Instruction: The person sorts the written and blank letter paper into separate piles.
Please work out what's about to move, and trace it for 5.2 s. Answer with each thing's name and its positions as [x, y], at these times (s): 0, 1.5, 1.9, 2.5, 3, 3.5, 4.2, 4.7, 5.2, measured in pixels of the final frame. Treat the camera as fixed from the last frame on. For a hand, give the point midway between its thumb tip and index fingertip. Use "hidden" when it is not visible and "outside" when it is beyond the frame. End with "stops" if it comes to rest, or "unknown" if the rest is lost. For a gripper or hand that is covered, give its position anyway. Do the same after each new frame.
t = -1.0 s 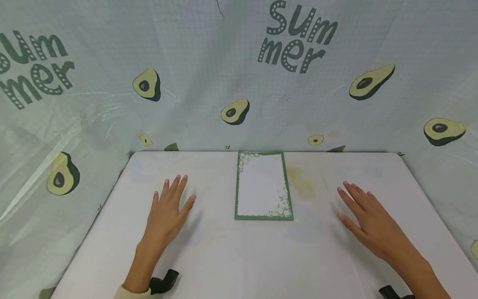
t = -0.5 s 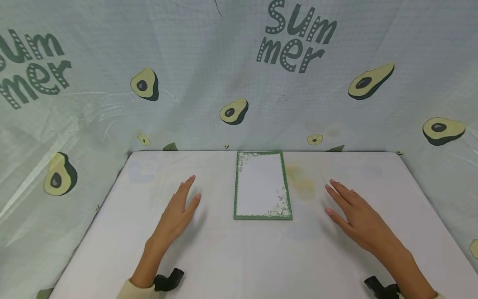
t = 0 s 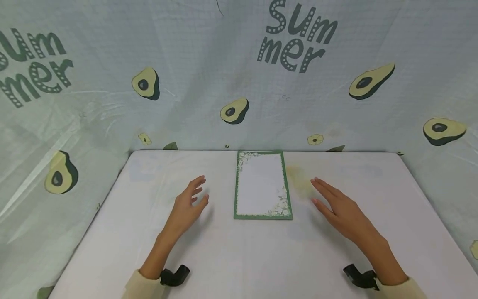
green-bordered letter paper: [262, 184] [262, 184] [261, 183] [262, 182] [272, 179] [279, 178] [285, 178] [295, 176] [309, 172]
left hand: [204, 186] [229, 176] [233, 176] [236, 173] [244, 169] [250, 168] [256, 169] [266, 166] [277, 166]
right hand: [309, 191] [283, 175] [282, 175] [283, 173] [294, 172] [301, 171] [308, 171] [318, 170] [333, 168]

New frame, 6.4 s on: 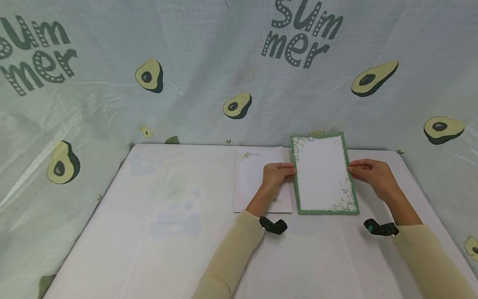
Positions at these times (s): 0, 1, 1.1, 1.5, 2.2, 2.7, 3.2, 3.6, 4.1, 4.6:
left hand: [292, 168] [298, 169] [299, 169] [299, 171] [299, 173] [280, 166] [250, 169] [234, 173] [231, 172] [236, 173]
right hand: [346, 166] [348, 169] [348, 170] [348, 172] [347, 173] [349, 173] [323, 174] [304, 176] [290, 174] [286, 174]

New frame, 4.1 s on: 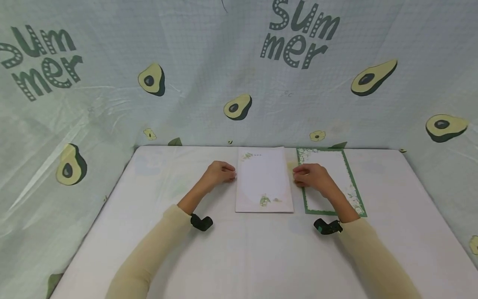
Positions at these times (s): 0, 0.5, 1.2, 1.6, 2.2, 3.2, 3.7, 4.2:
left hand: [232, 172] [237, 173] [241, 170] [242, 171] [241, 173] [239, 168] [234, 167] [234, 167]
right hand: [291, 174] [287, 174] [287, 173] [287, 172] [286, 173] [287, 168] [282, 166] [282, 167]

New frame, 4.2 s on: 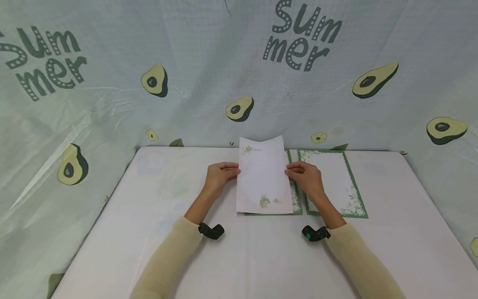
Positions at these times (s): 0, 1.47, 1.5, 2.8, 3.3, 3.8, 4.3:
pale pink letter paper with writing: [263, 175] [250, 172] [250, 172] [224, 173] [216, 173] stops
left hand: [236, 168] [223, 166] [222, 166] [197, 164] [187, 165] stops
right hand: [283, 169] [270, 167] [270, 168] [246, 169] [236, 169] stops

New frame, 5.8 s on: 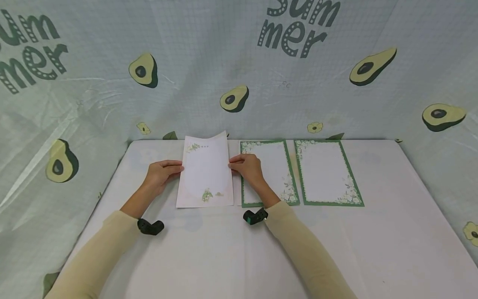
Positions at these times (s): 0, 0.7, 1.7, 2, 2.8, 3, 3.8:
left hand: [180, 165] [180, 167] [179, 167] [180, 170] [211, 169] [218, 168] [235, 168]
right hand: [226, 164] [226, 165] [229, 164] [235, 163] [274, 165] [284, 166] [290, 168]

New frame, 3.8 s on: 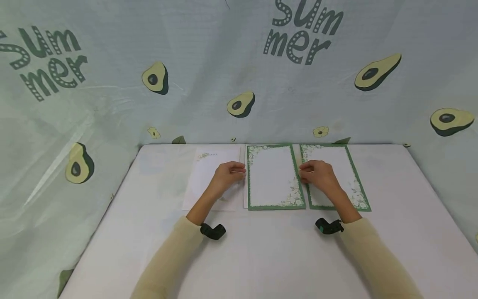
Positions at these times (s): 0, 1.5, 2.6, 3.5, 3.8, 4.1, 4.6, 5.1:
green-bordered letter paper: [273, 175] [272, 175] [269, 174] [272, 171] [275, 167] [278, 165] [279, 165] [283, 164]
left hand: [242, 171] [245, 170] [243, 169] [245, 166] [248, 164] [250, 163] [251, 162] [254, 161]
right hand: [296, 171] [294, 172] [290, 170] [293, 165] [297, 163] [300, 162] [300, 162] [306, 161]

